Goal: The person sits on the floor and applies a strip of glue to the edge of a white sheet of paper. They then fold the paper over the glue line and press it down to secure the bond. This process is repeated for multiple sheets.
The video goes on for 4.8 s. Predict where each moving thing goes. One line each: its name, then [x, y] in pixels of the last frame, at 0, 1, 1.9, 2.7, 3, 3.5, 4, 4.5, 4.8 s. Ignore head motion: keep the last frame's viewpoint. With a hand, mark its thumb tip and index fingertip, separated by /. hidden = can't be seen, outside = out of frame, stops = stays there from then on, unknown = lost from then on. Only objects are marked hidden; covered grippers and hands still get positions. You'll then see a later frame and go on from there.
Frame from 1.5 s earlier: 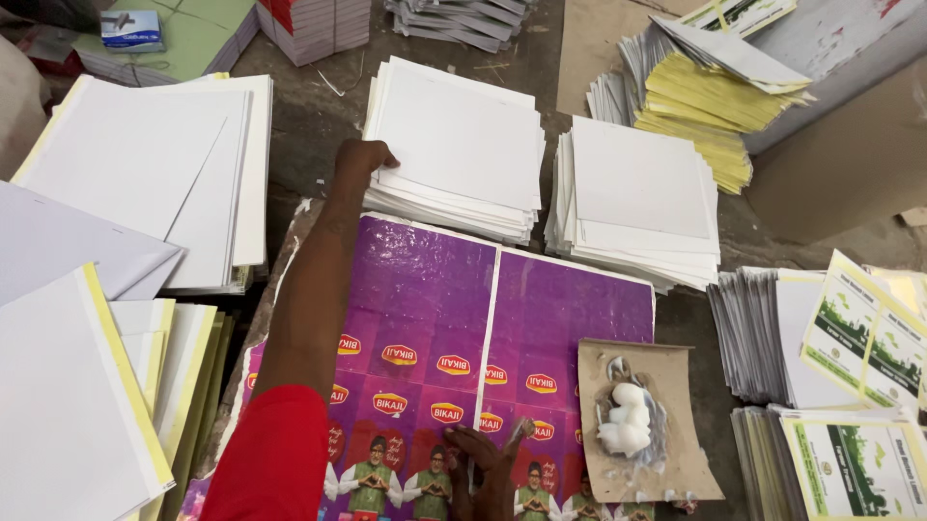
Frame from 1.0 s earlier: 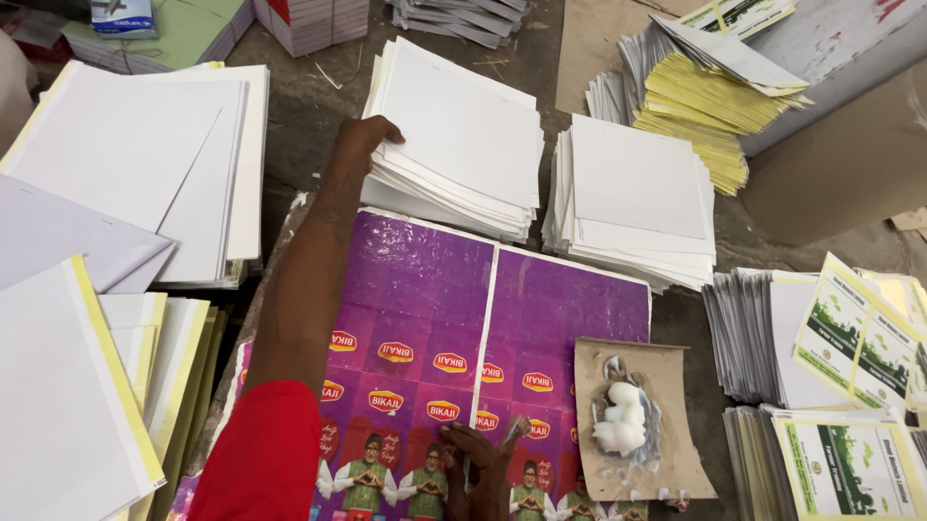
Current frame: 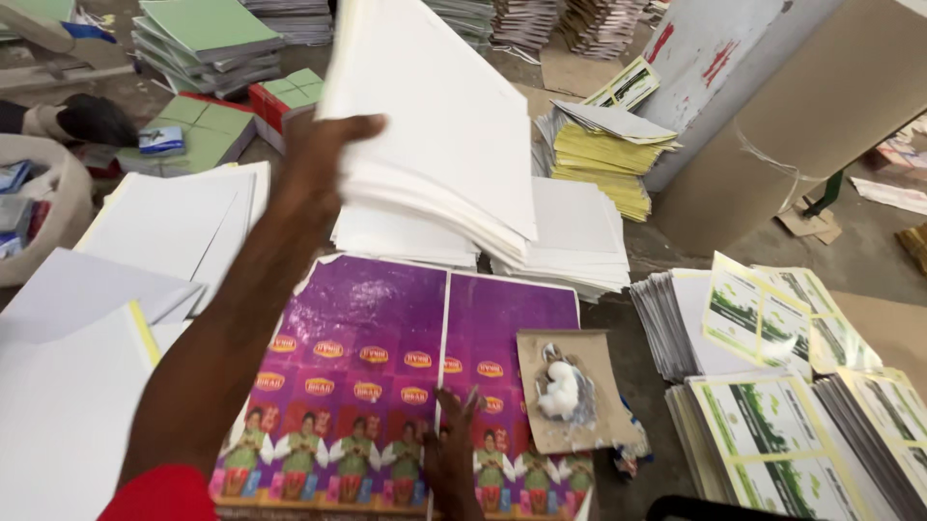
thick stack of white paper sheets: [432, 123] outside outside outside [393, 474] [388, 427] [396, 414] [399, 380] [382, 429]
left hand: [379, 124]/[370, 112] outside outside outside/[246, 520] outside/[243, 493] [274, 468]/[250, 372] [290, 458]/[279, 381] [296, 404]/[278, 356] [278, 500]/[240, 383]
right hand: [428, 422]/[448, 389] outside/[535, 507] outside outside/[529, 493] outside/[560, 464] [468, 455]/[507, 382] [469, 445]/[506, 382] [466, 428]/[517, 381] [460, 492]/[523, 396]

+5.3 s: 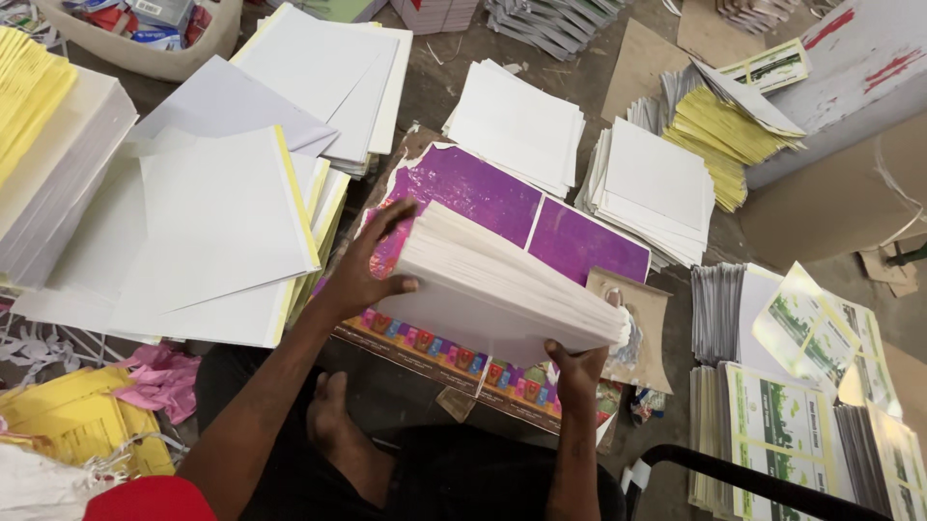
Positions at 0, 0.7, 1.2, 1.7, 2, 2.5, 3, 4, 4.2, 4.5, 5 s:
thick stack of white paper sheets: [504, 285] [506, 292] [501, 295] [501, 301] [505, 301] [510, 314] [499, 312] [505, 311] [507, 296] [510, 298] [502, 298]
left hand: [424, 285]/[413, 205] [397, 234]/[425, 197] [428, 275]/[415, 231] [430, 286]/[421, 235] [437, 290]/[426, 230] [441, 295]/[433, 239] [443, 299]/[438, 248] [441, 293]/[433, 252] [449, 282]/[436, 234] [450, 283]/[437, 242] [439, 289]/[433, 253]
right hand: [547, 342]/[602, 302] [538, 345]/[567, 308] [540, 336]/[580, 310] [542, 346]/[577, 314] [540, 347]/[575, 321] [557, 365]/[640, 316] [526, 371]/[616, 270] [573, 362]/[645, 301] [542, 334]/[583, 301] [546, 334]/[620, 306] [525, 363]/[541, 330]

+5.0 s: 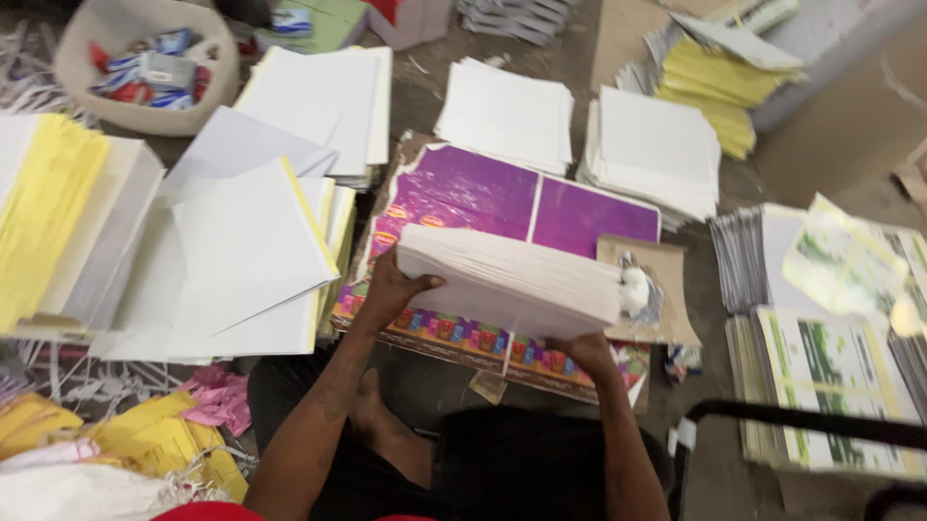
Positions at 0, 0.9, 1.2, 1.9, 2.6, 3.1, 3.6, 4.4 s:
thick stack of white paper sheets: [507, 282] [505, 269] [500, 269] [440, 334] [463, 359] [474, 384] [449, 429] [471, 409]
left hand: [443, 281]/[433, 249] [440, 276]/[427, 230] [433, 273]/[412, 239] [409, 360]/[398, 363] [395, 384]/[397, 381] [429, 371]/[423, 369] [420, 364]/[416, 338] [405, 347]/[412, 307]
right hand: [541, 343]/[554, 309] [524, 323]/[560, 296] [523, 319]/[591, 286] [497, 299]/[524, 230] [507, 389]/[569, 376] [513, 409]/[577, 375] [564, 435]/[587, 416] [636, 387]/[585, 375]

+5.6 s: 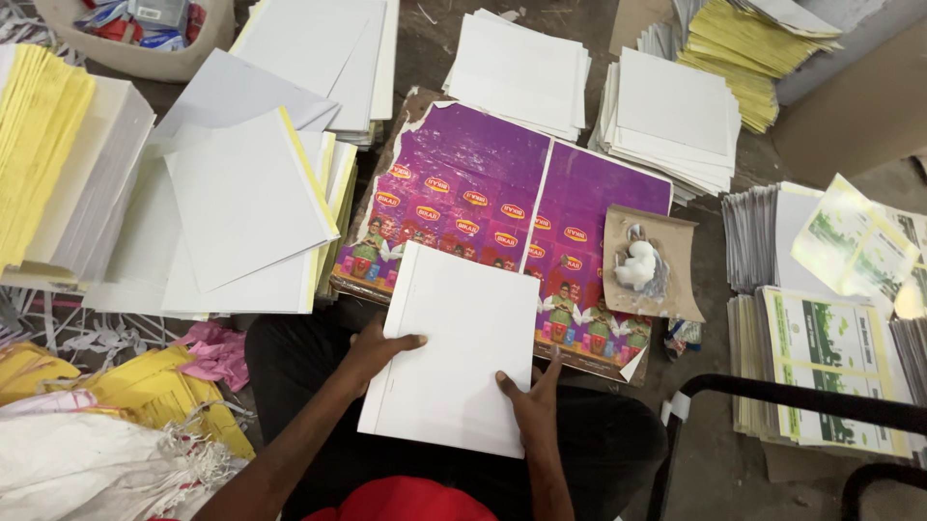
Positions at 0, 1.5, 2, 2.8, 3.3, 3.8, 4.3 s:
thick stack of white paper sheets: [453, 349] [517, 237] [513, 233] [488, 230] [487, 230] [488, 234] [495, 286]
left hand: [419, 340]/[400, 316] [450, 257]/[436, 206] [452, 248]/[438, 210] [454, 254]/[439, 214] [452, 249]/[440, 215] [452, 249]/[441, 219] [245, 224]/[306, 155]
right hand: [498, 373]/[555, 344] [530, 277]/[551, 254] [525, 277]/[546, 254] [515, 257]/[546, 154] [524, 266]/[543, 141] [532, 259]/[541, 164] [614, 364]/[731, 295]

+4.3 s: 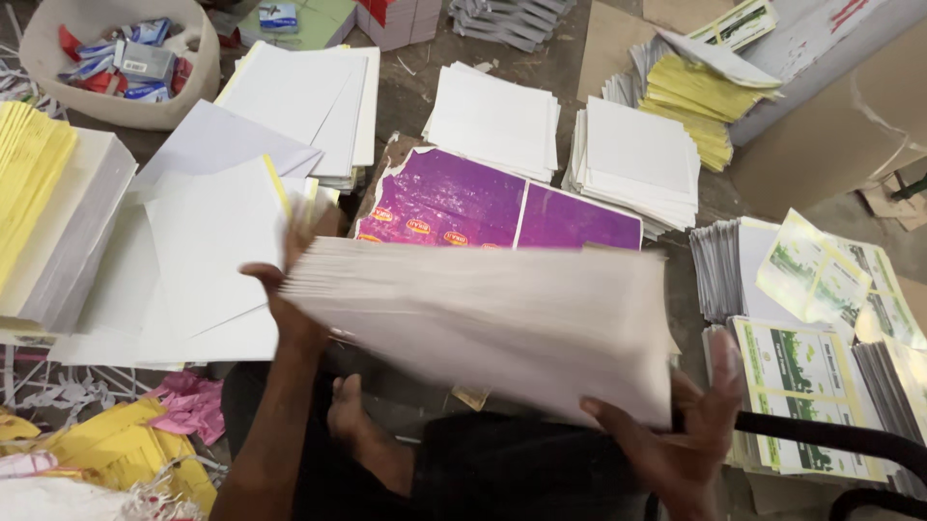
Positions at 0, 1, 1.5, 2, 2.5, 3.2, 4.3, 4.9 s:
thick stack of white paper sheets: [485, 321] [454, 367] [489, 285] [487, 288] [489, 286] [492, 280] [459, 282] [464, 279]
left hand: [237, 266]/[298, 196] [402, 349]/[399, 349] [417, 294]/[411, 266] [420, 301]/[407, 273] [419, 299]/[407, 272] [430, 271]/[407, 241] [463, 235]/[473, 216] [468, 238]/[481, 201]
right hand: [602, 394]/[706, 325] [510, 386]/[562, 354] [522, 332]/[560, 305] [521, 337]/[552, 312] [521, 335]/[563, 308] [514, 352]/[584, 337] [478, 331]/[501, 270] [481, 332]/[503, 275]

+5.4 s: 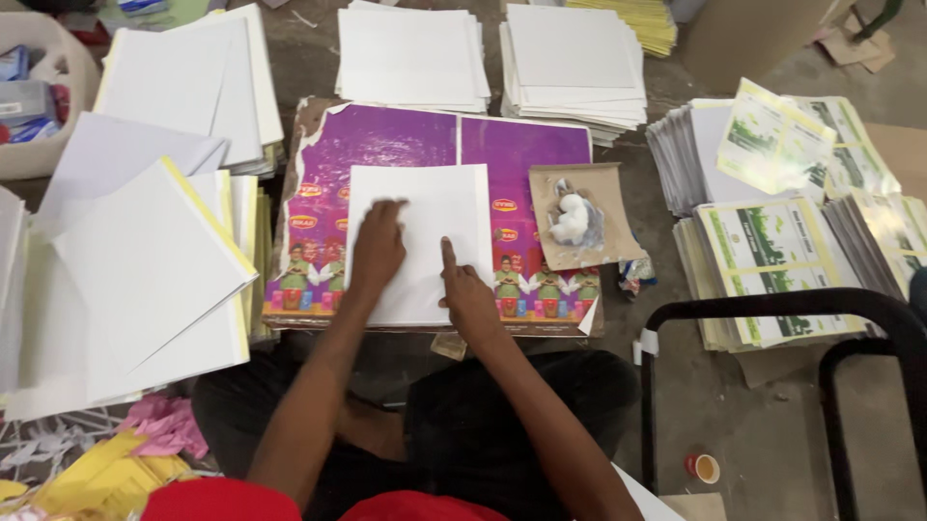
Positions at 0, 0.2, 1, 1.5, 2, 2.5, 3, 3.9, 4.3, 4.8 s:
thick stack of white paper sheets: [419, 243] [402, 245] [402, 245] [402, 245] [402, 245] [402, 245] [402, 245] [402, 245] [390, 243] [391, 238]
left hand: [399, 227]/[405, 202] [415, 250]/[426, 232] [439, 249]/[432, 229] [439, 250]/[438, 227] [435, 252]/[438, 226] [431, 252]/[434, 224] [429, 251]/[432, 226] [475, 261]/[436, 237] [454, 256]/[443, 256] [448, 253]/[437, 251]
right hand: [443, 301]/[448, 240] [442, 302]/[449, 241] [589, 250]/[579, 207] [581, 269]/[588, 239] [484, 191]/[476, 170] [479, 213]/[470, 200] [485, 323]/[469, 302] [505, 319]/[512, 293] [484, 282]/[494, 254] [456, 243]/[480, 209]

